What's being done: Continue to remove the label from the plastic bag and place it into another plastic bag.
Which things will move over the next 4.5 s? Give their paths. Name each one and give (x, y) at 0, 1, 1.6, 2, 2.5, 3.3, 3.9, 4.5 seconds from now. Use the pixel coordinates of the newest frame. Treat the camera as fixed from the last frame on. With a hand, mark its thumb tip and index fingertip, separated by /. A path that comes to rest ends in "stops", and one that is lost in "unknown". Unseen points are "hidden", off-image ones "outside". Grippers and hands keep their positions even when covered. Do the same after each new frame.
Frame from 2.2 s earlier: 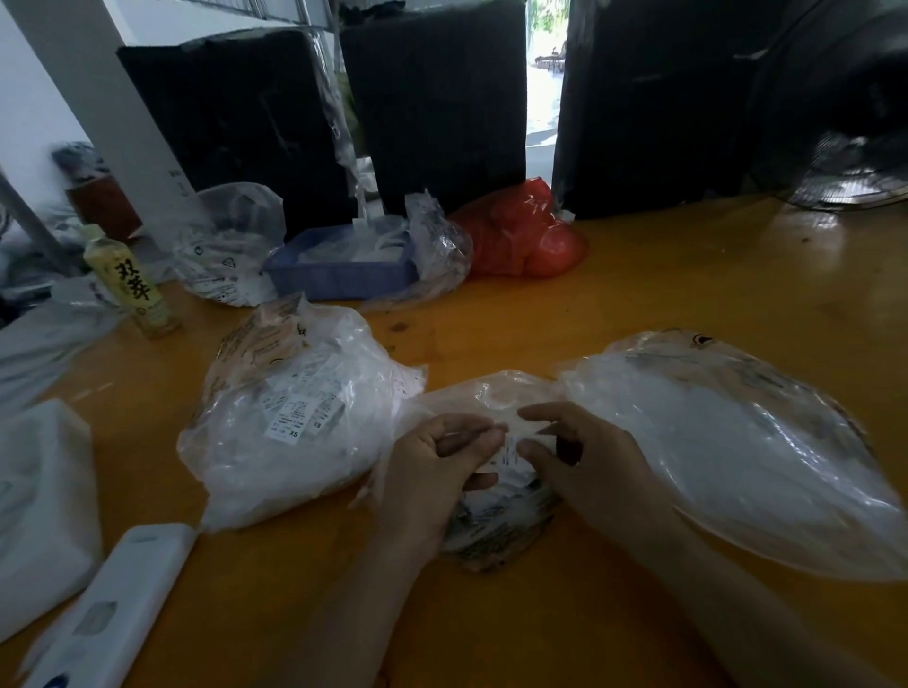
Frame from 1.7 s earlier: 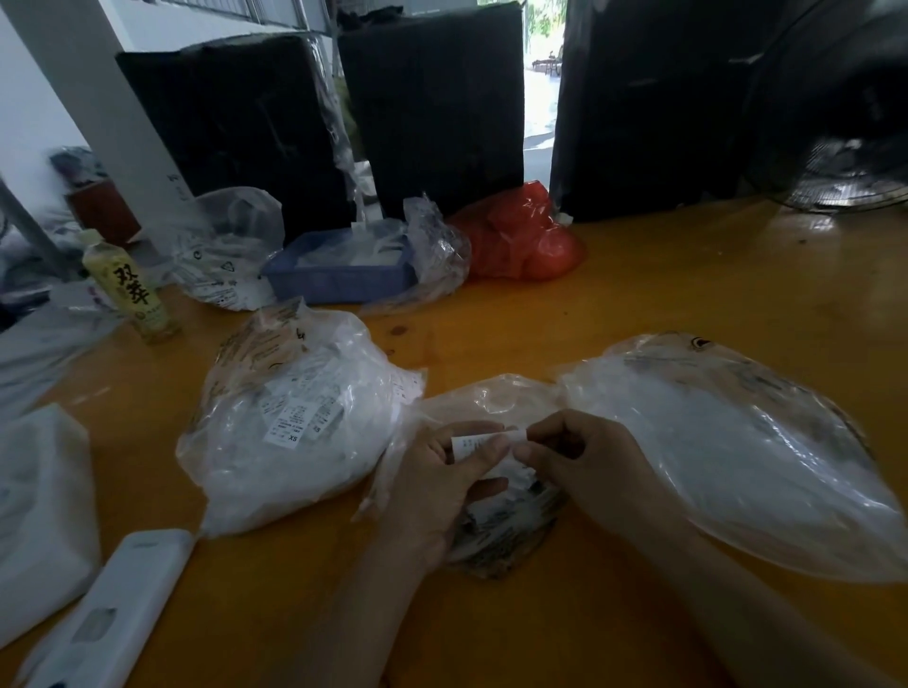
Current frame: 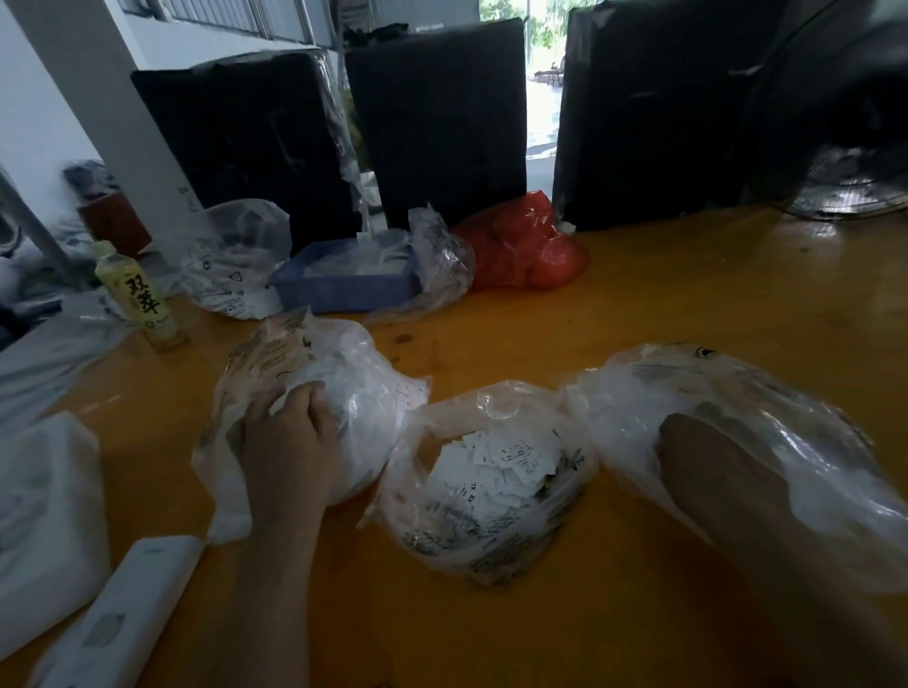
white printed label: hidden hidden hidden hidden (527, 451) (545, 457) (557, 458) (545, 471)
small clear plastic sleeve: hidden (584, 419) (517, 451) (479, 452) (504, 443) (507, 456) (515, 462) (500, 460)
left hand: (311, 395)/(313, 393) (496, 429)/(517, 435) (493, 433)/(509, 443) (470, 431)/(473, 426) (490, 434)/(494, 417) (528, 457)/(521, 454) (519, 447)/(524, 444) (503, 436)/(509, 431)

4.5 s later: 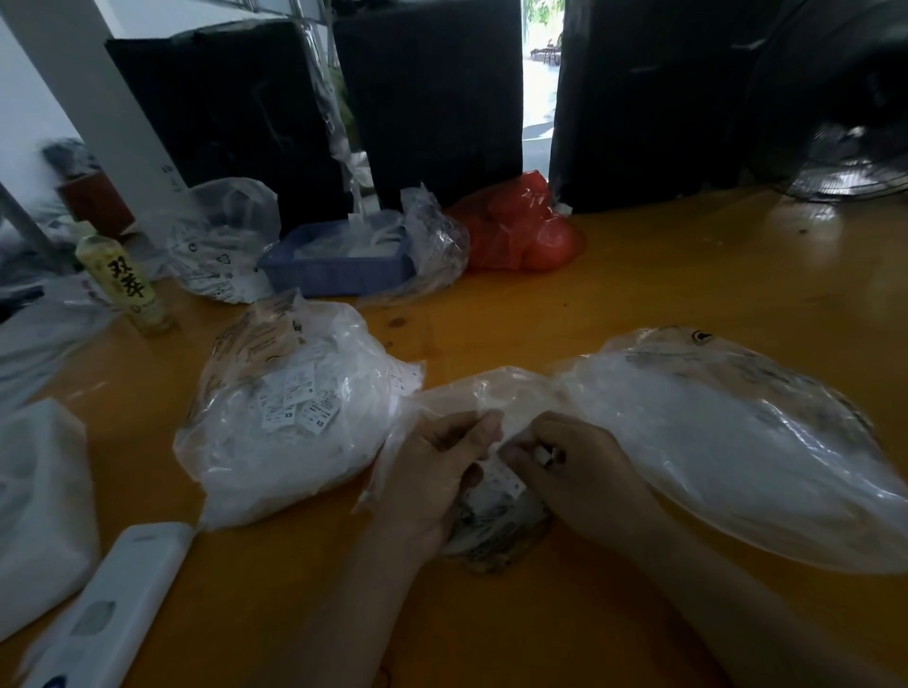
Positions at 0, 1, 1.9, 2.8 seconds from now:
white printed label: (541, 455) (560, 443) (539, 404) (525, 428)
left hand: (498, 420)/(505, 414) (511, 446)/(510, 425) (497, 432)/(493, 415) (490, 420)/(494, 412)
right hand: (500, 449)/(502, 455) (520, 438)/(520, 442) (553, 403)/(553, 375) (542, 421)/(537, 394)

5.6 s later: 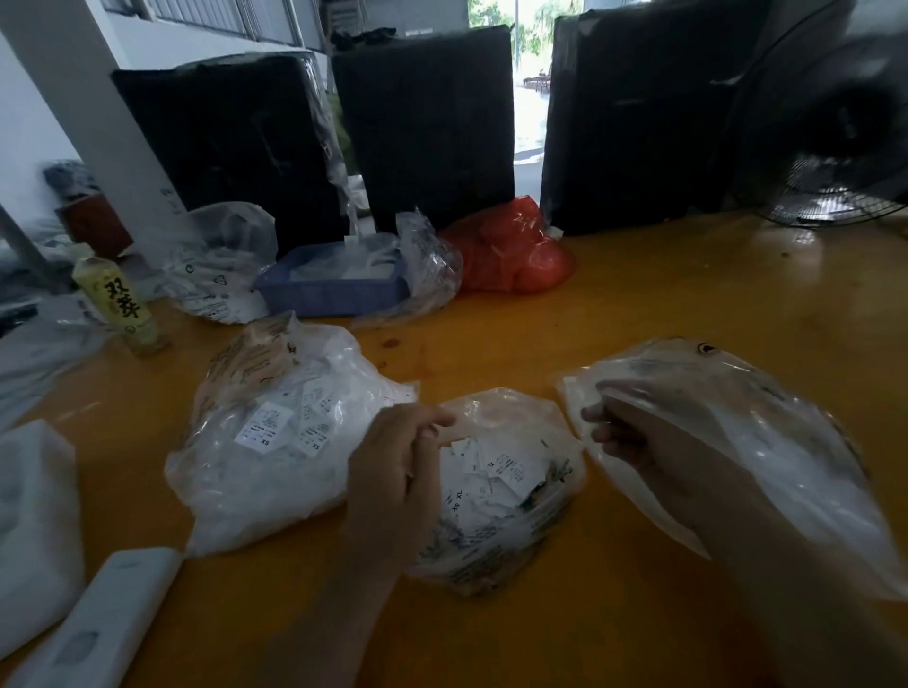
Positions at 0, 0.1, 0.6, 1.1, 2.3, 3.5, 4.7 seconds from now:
small clear plastic sleeve: (585, 411) (571, 415) (528, 451) (517, 457) (491, 441) (497, 453) hidden
left hand: (419, 419)/(444, 408) (465, 433)/(487, 422) (516, 455)/(521, 439) (499, 453)/(502, 441) (458, 432)/(459, 422) (489, 441)/(494, 433) (284, 390)/(287, 366)
right hand: (606, 399)/(596, 388) (594, 406)/(577, 398) (550, 429)/(530, 437) (537, 442)/(532, 443) (534, 440)/(523, 425) (530, 442)/(526, 431) (555, 427)/(553, 420)

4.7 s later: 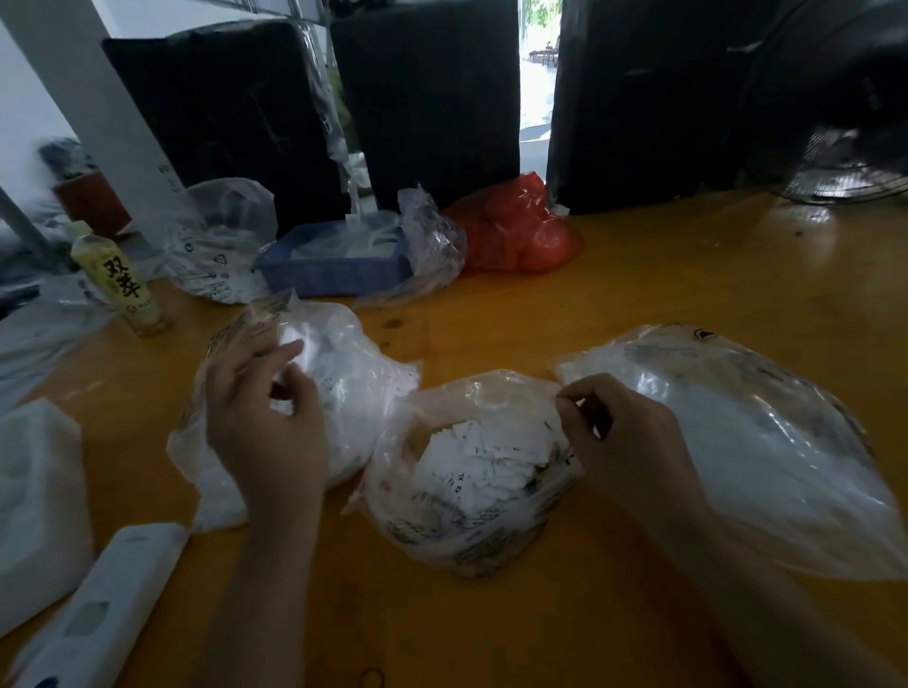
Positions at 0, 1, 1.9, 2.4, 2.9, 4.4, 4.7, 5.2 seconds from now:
white printed label: hidden hidden hidden hidden hidden (513, 421) (513, 447) (509, 448)
small clear plastic sleeve: hidden hidden (517, 433) (504, 444) (471, 406) (482, 439) (501, 443) (493, 443)
left hand: (285, 367)/(288, 344) (345, 382)/(369, 358) (504, 428)/(508, 430) (485, 427)/(486, 420) (459, 409)/(465, 396) (513, 454)/(503, 445) (496, 434)/(493, 425) (500, 446)/(493, 421)
right hand: (560, 406)/(559, 398) (671, 395)/(661, 416) (533, 429)/(523, 414) (517, 435)/(511, 436) (505, 454)/(504, 431) (502, 446)/(497, 432) (514, 438)/(521, 447) (499, 447)/(500, 445)

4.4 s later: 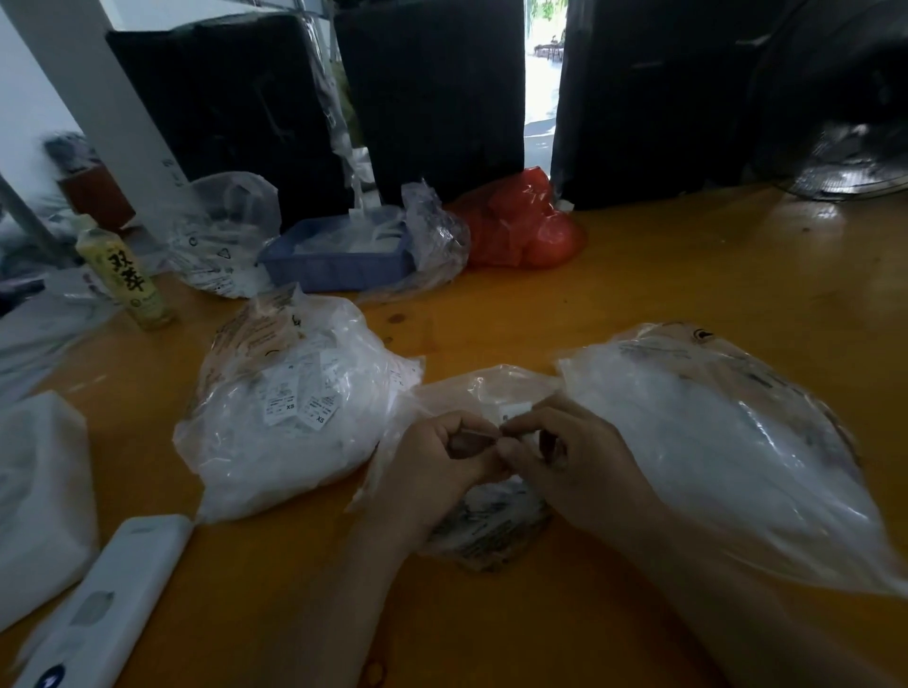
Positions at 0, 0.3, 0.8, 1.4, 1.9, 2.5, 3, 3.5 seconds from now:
white printed label: (516, 416) (515, 442) (511, 443) (506, 444) (531, 406) (528, 412) (521, 434) (508, 443)
small clear plastic sleeve: (485, 434) (504, 437) (496, 438) (492, 432) (496, 423) (508, 429) (508, 435) (506, 440)
left hand: (516, 449)/(506, 440) (498, 429)/(496, 420) (503, 441)/(496, 416) (484, 419)/(487, 407) (476, 405)/(484, 403) (505, 417)/(512, 409) stops
right hand: (504, 441)/(500, 426) (517, 433)/(524, 441) (502, 442)/(503, 439) (512, 428)/(519, 442) (542, 407)/(555, 374) (544, 408)/(542, 394) (543, 418)/(532, 410) (526, 428)/(524, 419)

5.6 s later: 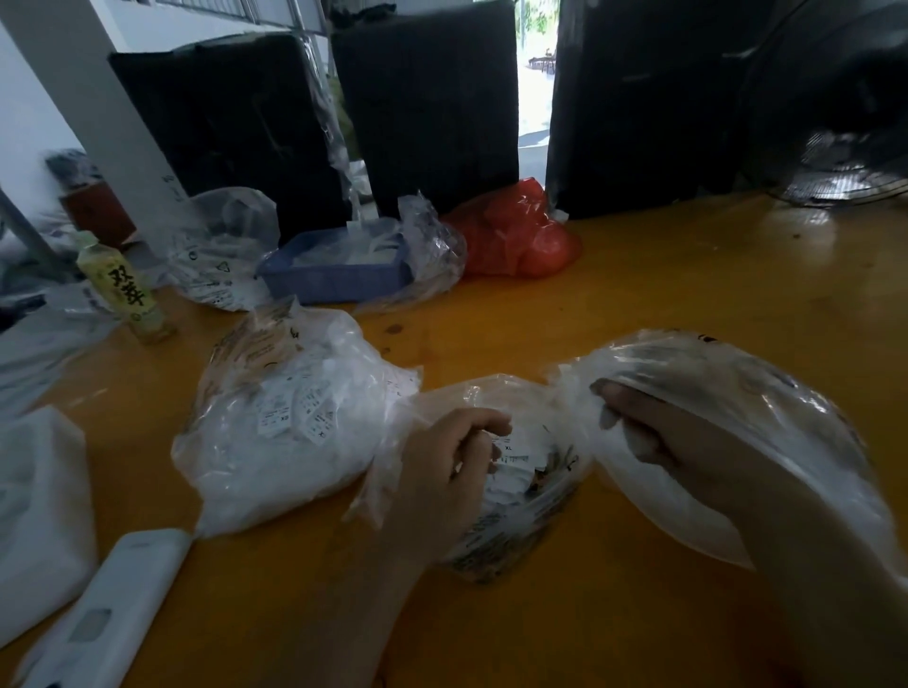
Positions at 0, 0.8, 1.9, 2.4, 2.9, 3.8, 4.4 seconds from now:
white printed label: hidden hidden hidden (496, 471) (518, 438) (554, 393) (539, 414)
small clear plastic sleeve: (593, 404) (519, 443) (484, 435) (468, 436) (480, 436) (506, 442) (498, 438)
left hand: (482, 429)/(509, 423) (507, 445)/(513, 442) (481, 421)/(482, 430) (463, 415)/(468, 409) (459, 411)/(482, 418) (508, 441)/(508, 428) (514, 455)/(518, 443)
right hand: (606, 389)/(595, 401) (529, 440)/(522, 427) (512, 453)/(507, 447) (514, 468)/(509, 464) (535, 429)/(535, 423) (553, 402)/(550, 417) (537, 419)/(530, 408)

